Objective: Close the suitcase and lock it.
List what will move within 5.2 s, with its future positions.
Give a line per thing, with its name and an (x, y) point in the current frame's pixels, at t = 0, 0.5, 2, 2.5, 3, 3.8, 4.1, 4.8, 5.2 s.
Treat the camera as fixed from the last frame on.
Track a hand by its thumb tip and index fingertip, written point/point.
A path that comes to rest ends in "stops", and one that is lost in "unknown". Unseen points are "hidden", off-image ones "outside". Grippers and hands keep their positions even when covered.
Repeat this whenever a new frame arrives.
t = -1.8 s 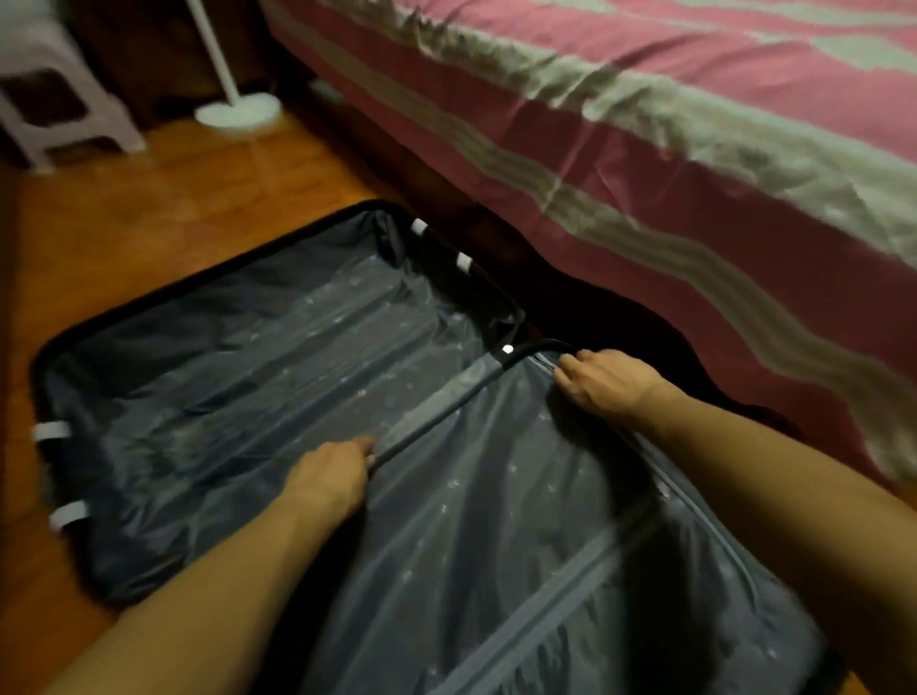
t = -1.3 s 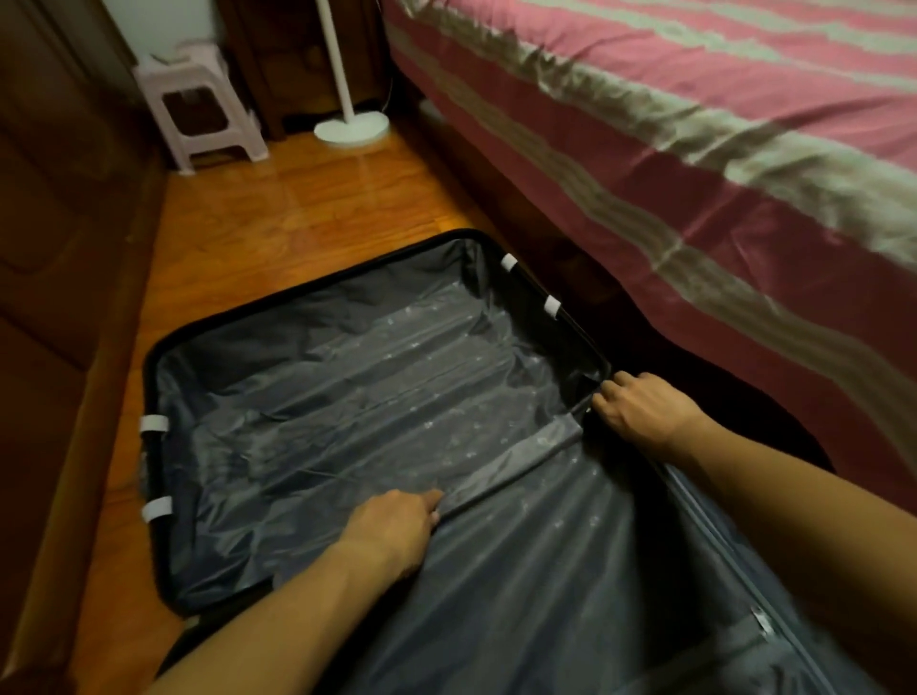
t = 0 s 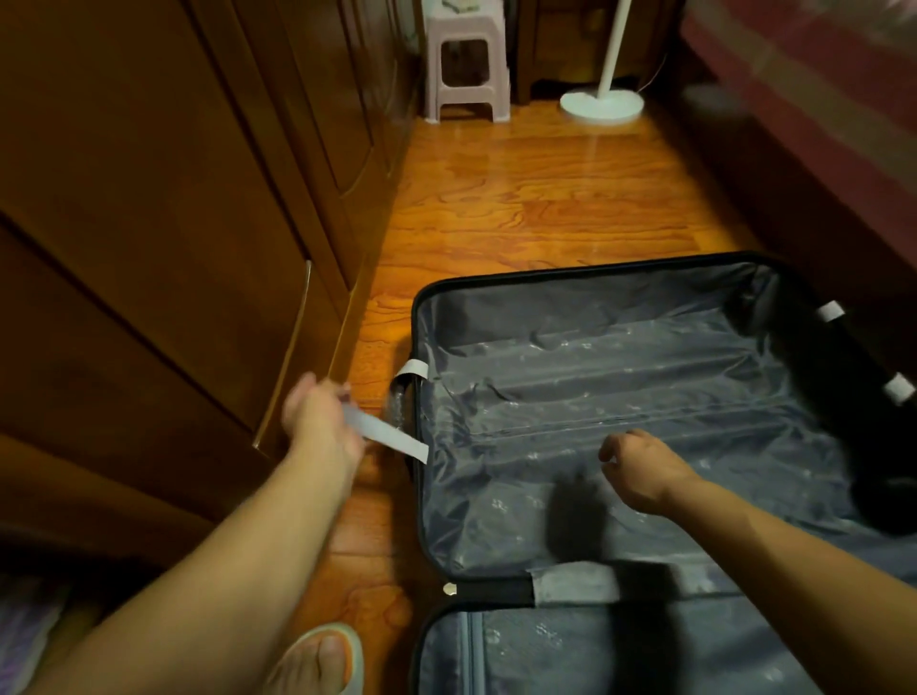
black hard-shell suitcase: (659, 502) (659, 502) (659, 502) (659, 502) (659, 502) (659, 502) (659, 502) (688, 582) outside
left hand: (346, 393)/(321, 373) (530, 500)/(517, 488) (609, 403)/(607, 407) (611, 411)/(612, 414) (629, 399)/(631, 404) (644, 400)/(643, 399) (620, 382)/(615, 377) (433, 456)/(419, 456) (417, 636)/(420, 563)
right hand: (604, 462)/(603, 454) (820, 515)/(809, 519) (689, 462)/(677, 433) (713, 406)/(730, 421) (651, 390)/(643, 380) (672, 399)/(672, 392) (670, 410)/(669, 409) (615, 621)/(624, 561) outside

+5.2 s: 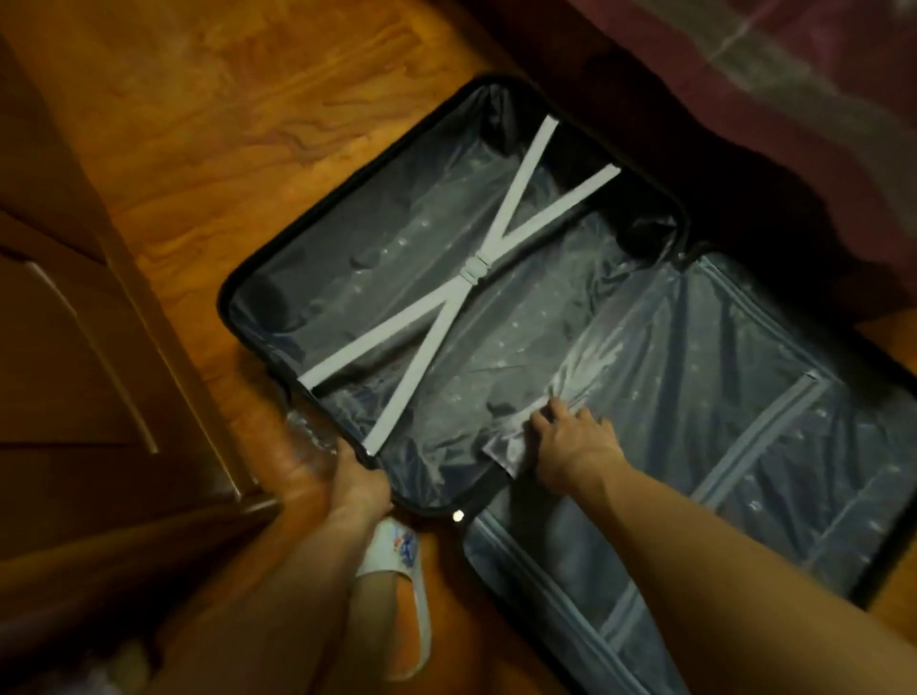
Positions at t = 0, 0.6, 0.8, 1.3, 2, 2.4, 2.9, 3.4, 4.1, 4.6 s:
black hard-shell suitcase: (566, 365) (641, 506) (631, 515) (633, 515) (610, 449) (612, 446) (620, 475) (655, 575) outside outside
left hand: (381, 462)/(354, 426) outside/(408, 685) outside/(413, 683) (496, 688)/(510, 683) (740, 535)/(714, 502) (737, 536)/(712, 504) (422, 371)/(408, 335) (488, 451)/(524, 378) outside outside
right hand: (539, 454)/(533, 411) outside outside outside (779, 447)/(786, 456) (788, 435)/(799, 446) (731, 514)/(757, 490) outside/(785, 676) outside outside

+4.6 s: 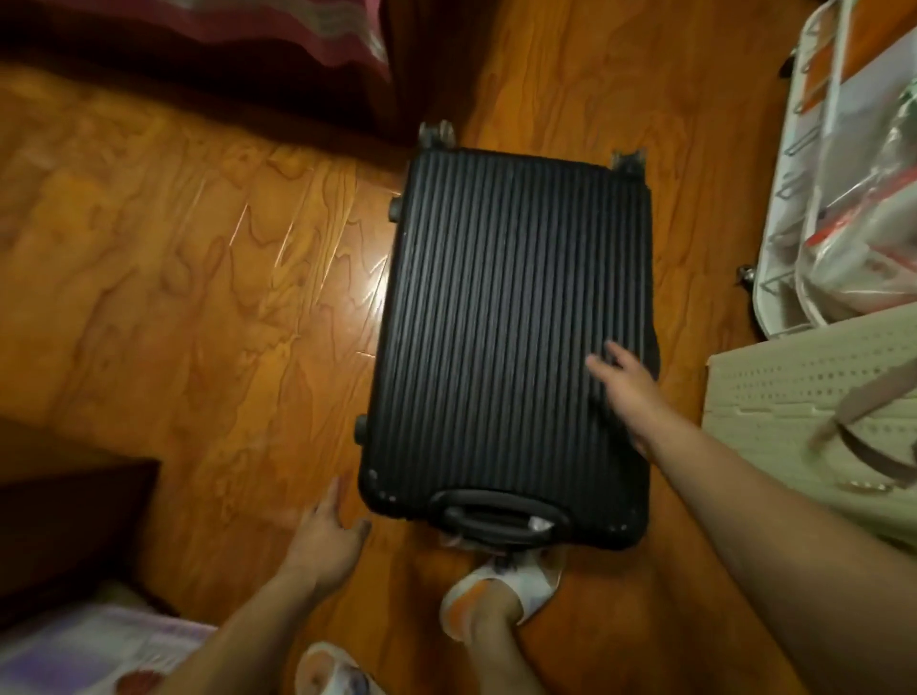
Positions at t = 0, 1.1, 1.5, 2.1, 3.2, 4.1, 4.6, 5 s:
black hard-shell suitcase: (509, 344) (459, 384) (489, 370) (467, 371) (405, 360) (442, 353) (420, 364) (415, 373)
left hand: (368, 513)/(336, 471) (361, 410)/(357, 366) (358, 410)/(362, 418) (330, 402)/(340, 401) (438, 483)/(440, 493) (514, 481)/(523, 453) (462, 478)/(481, 427) (427, 476)/(430, 413)
right hand: (587, 356)/(605, 345) (412, 436)/(398, 377) (443, 445)/(438, 396) (426, 397)/(437, 390) (430, 478)/(425, 476) (518, 499)/(511, 498) (438, 522)/(437, 523) (425, 513)/(427, 507)

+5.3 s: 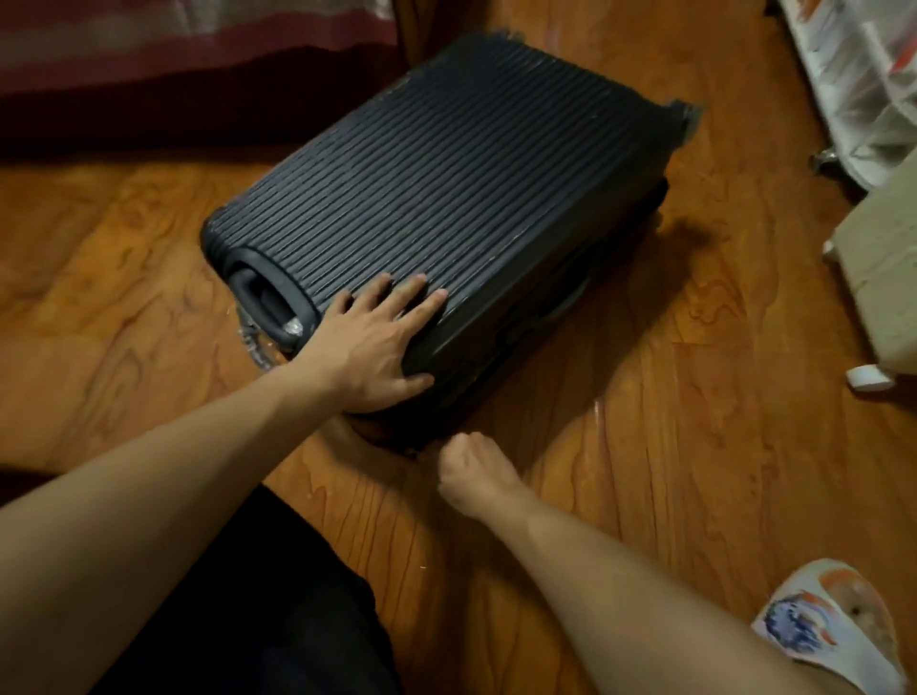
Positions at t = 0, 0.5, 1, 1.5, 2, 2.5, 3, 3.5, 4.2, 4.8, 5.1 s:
black hard-shell suitcase: (451, 229) (340, 216) (317, 221) (257, 234) (260, 237) (257, 258) (343, 228) (365, 216) (401, 192) (507, 213) (501, 205)
left hand: (437, 376)/(441, 280) (192, 298)/(180, 261) (380, 338)/(339, 258) (249, 314)/(233, 288) (265, 336)/(242, 300) (178, 425)/(86, 378) (340, 345)/(297, 282) (277, 300)/(235, 360) (293, 243)/(288, 292) (442, 301)/(409, 350) (402, 267)/(373, 308)
right hand: (447, 461)/(448, 471) (559, 231)/(564, 225) (463, 407)/(434, 393) (463, 349)/(439, 324) (405, 350)/(409, 356) (416, 379)/(426, 386) (541, 326)/(528, 322) (543, 338)/(541, 327) (580, 327)/(587, 321) (708, 339)/(707, 330) (665, 360)/(649, 373)

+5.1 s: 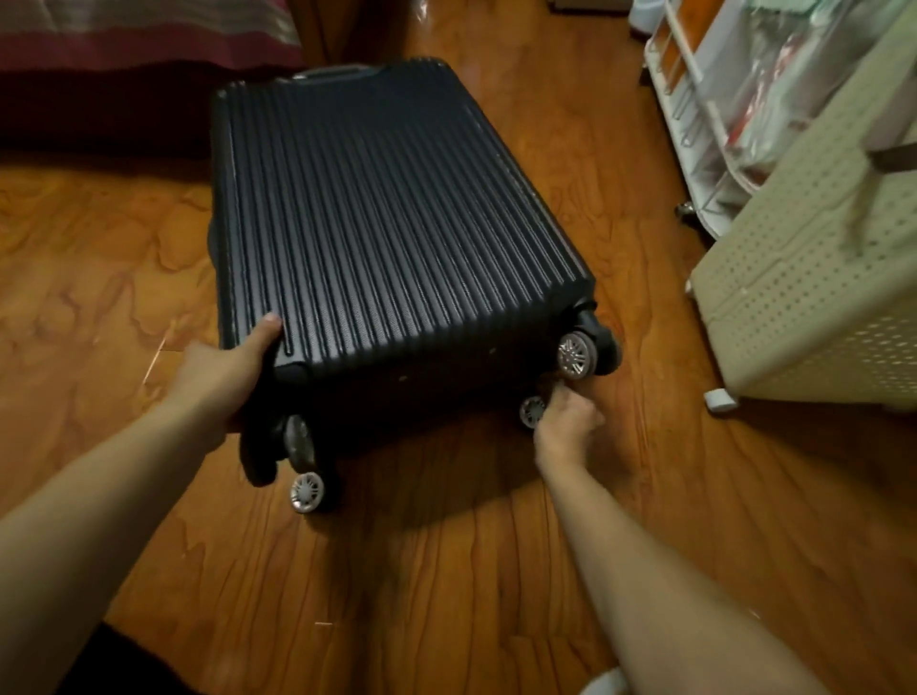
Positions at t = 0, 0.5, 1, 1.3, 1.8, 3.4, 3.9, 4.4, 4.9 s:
black hard-shell suitcase: (394, 244) (424, 230) (432, 231) (440, 232) (441, 237) (225, 248) (240, 259) (280, 268) (280, 275)
left hand: (283, 305)/(256, 346) (348, 313)/(318, 343) (368, 315)/(353, 349) (390, 354)/(387, 355) (378, 377)/(396, 332) (162, 386)/(154, 359) (198, 356)/(187, 372) (345, 366)/(340, 349) (352, 378)/(341, 378)
right hand: (555, 392)/(542, 404) (526, 403)/(517, 400) (508, 420)/(502, 434) (523, 422)/(523, 437) (506, 446)/(551, 430) (399, 326)/(400, 308) (407, 395)/(406, 398) (366, 395)/(370, 395) (301, 352)/(250, 296)

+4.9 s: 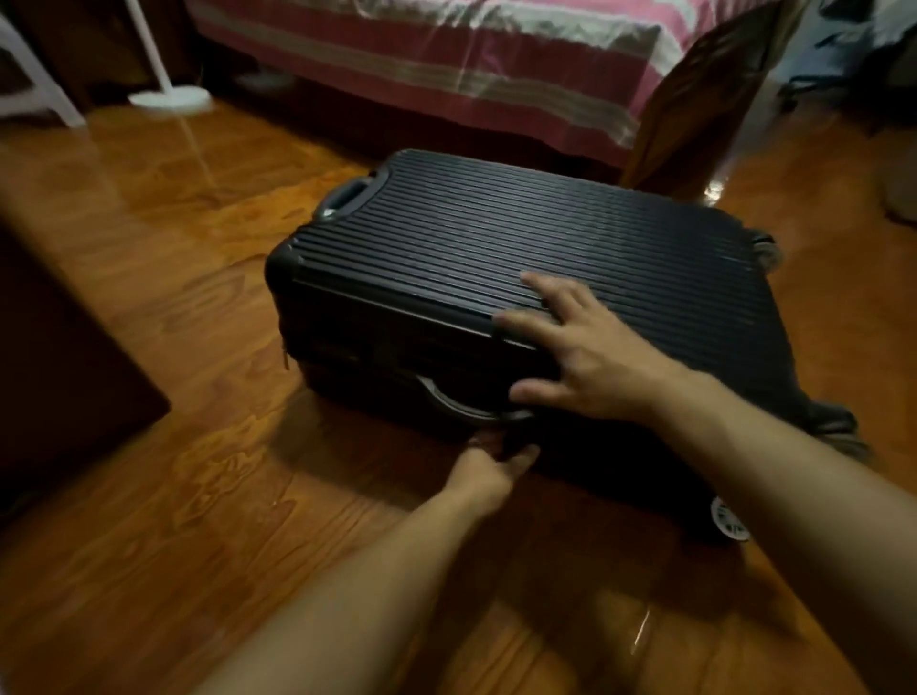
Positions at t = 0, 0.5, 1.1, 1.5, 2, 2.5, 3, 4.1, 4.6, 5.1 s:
black hard-shell suitcase: (530, 308) (534, 309) (533, 289) (693, 107) (722, 58) (645, 64) (711, 41) (756, 65) (744, 106) (753, 116)
left hand: (523, 445)/(508, 438) (407, 435)/(416, 436) (366, 366)/(367, 382) (396, 80)/(393, 147) (74, 159)/(60, 156) (65, 189)/(45, 221) (117, 139)/(99, 163) (331, 149)/(313, 197) (333, 184)/(320, 219) (339, 172)/(332, 214)
right hand: (514, 386)/(501, 309) (607, 314)/(619, 329) (487, 395)/(488, 369) (626, 54)/(588, 37) (520, 150)/(503, 96) (245, 240)/(265, 168) (374, 183)/(383, 199) (385, 137)/(405, 136) (396, 174)/(408, 203) (392, 166)/(410, 212)

